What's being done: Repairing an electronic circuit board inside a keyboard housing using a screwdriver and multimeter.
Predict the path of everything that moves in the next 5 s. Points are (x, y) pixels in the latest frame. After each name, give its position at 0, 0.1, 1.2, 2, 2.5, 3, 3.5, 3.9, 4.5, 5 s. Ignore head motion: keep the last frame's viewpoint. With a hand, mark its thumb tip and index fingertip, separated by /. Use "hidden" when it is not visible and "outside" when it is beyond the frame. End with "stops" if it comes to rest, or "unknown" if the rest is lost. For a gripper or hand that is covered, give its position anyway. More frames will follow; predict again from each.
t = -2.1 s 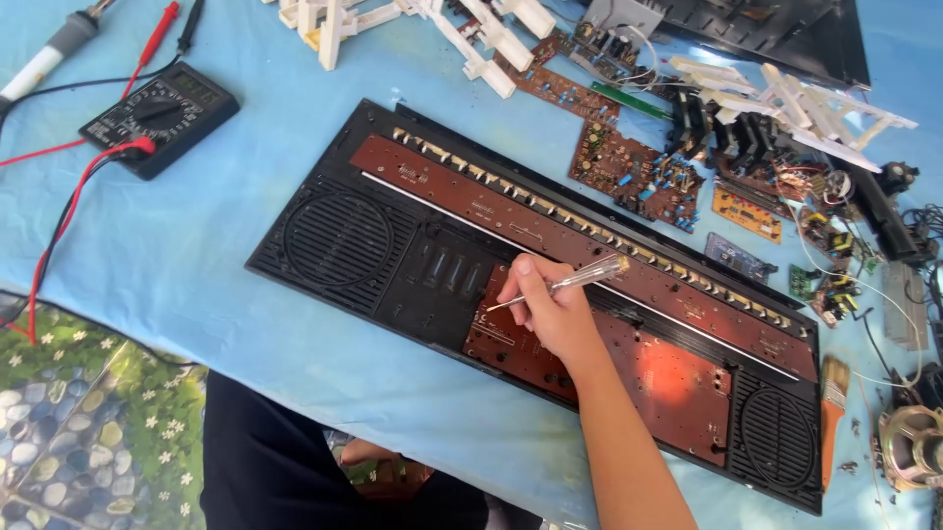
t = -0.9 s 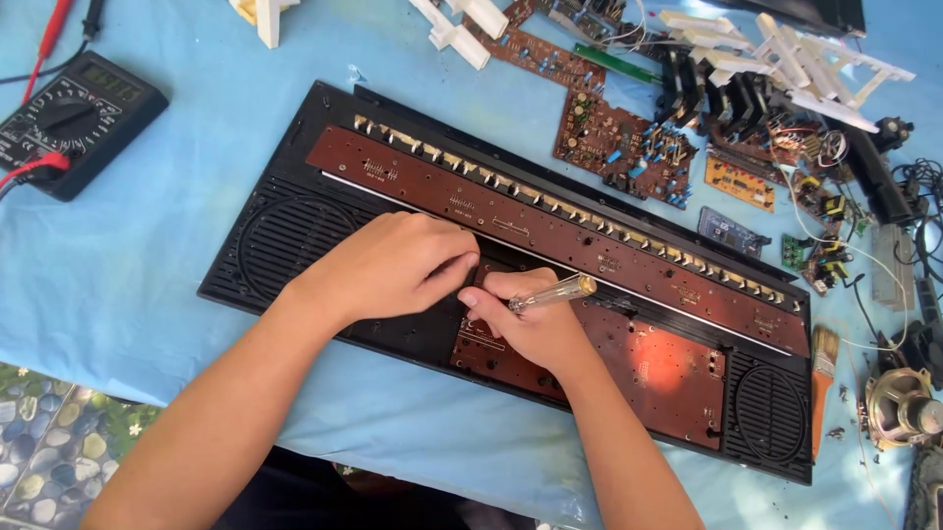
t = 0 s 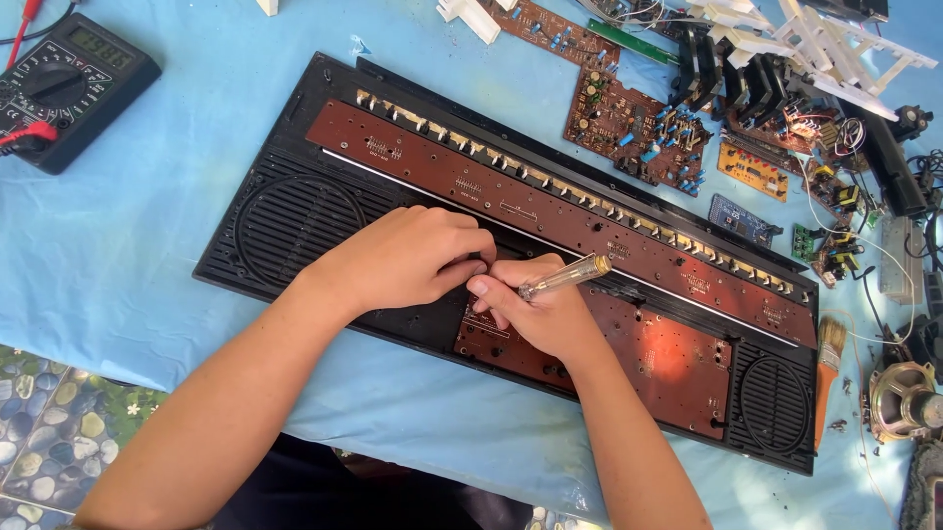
right hand: (470, 280)/(477, 313) (470, 280)/(477, 313) (468, 292)/(491, 325) (474, 284)/(482, 316) (469, 287)/(475, 314) (462, 290)/(473, 320) (460, 282)/(480, 321) (462, 285)/(478, 324) (465, 282)/(479, 319) (463, 285)/(472, 318)

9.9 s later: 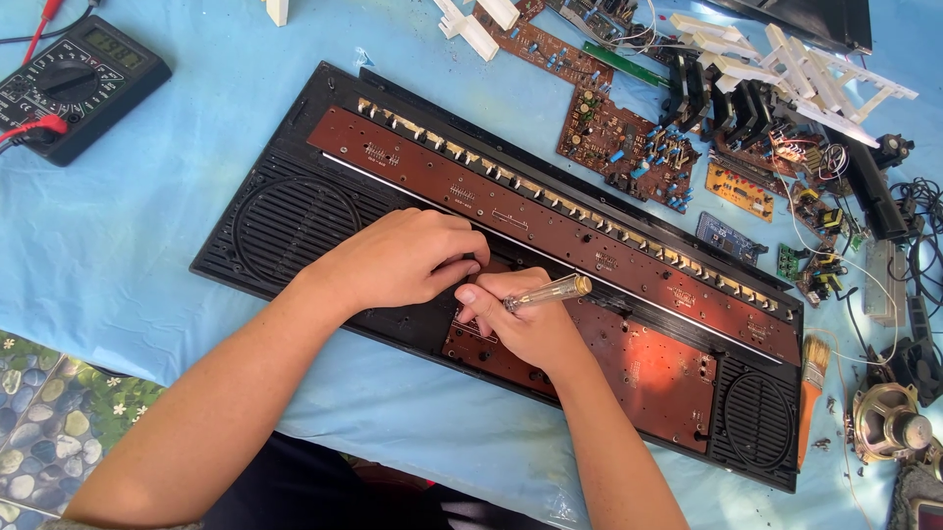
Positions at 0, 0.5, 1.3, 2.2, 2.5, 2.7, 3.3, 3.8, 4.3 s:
clear-handled tester screwdriver: (530, 297) (534, 293) (533, 294) (570, 285) stops
left hand: (475, 264)/(469, 273) (472, 266)/(468, 272) (470, 265)/(470, 271) (451, 375)/(445, 330) (454, 374)/(446, 326) (451, 374)/(441, 329) (444, 329)/(440, 328) (446, 306)/(441, 316) (436, 311)/(438, 325)
right hand: (458, 287)/(462, 323) (463, 281)/(463, 320) (457, 282)/(470, 324) (534, 247)/(492, 285) stops

